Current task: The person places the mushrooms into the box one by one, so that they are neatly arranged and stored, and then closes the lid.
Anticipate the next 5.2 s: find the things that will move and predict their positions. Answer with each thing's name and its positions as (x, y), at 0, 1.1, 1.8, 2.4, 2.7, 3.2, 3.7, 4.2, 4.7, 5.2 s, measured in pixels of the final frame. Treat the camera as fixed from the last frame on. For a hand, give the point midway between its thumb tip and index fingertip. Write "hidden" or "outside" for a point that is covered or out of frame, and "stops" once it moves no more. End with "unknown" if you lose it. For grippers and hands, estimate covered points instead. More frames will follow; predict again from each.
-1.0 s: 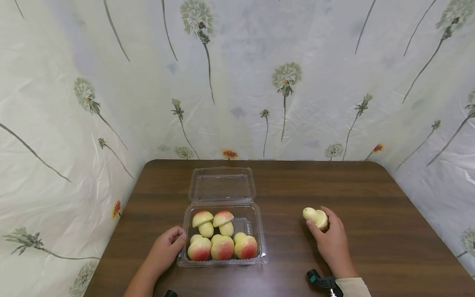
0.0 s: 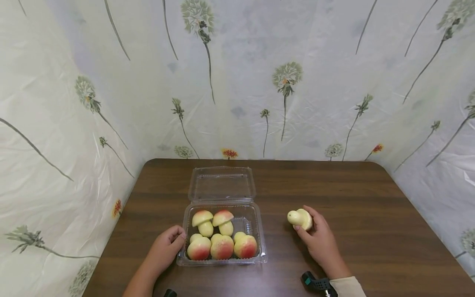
pale yellow toy mushroom: (300, 219) (285, 218) (276, 213) (264, 212) (258, 212) (249, 217) (245, 219) stops
right hand: (306, 214) (294, 212) (285, 208) (273, 206) (268, 207) (260, 210) (254, 211) (251, 211) (252, 211) (266, 198)

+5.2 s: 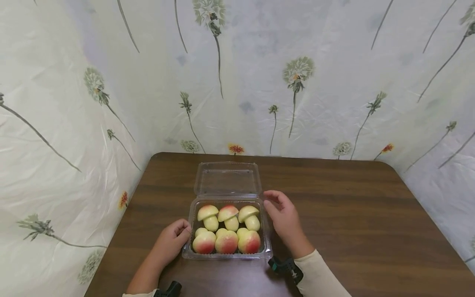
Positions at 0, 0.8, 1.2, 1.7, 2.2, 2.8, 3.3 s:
clear plastic hinged box lid: (228, 179) (228, 179) (228, 178) (231, 170) (228, 193) (227, 225) (228, 228)
left hand: (202, 228) (202, 227) (202, 228) (202, 228) (202, 227) (197, 228) (197, 249)
right hand: (272, 196) (286, 187) (280, 184) (281, 174) (283, 190) (275, 223) (274, 231)

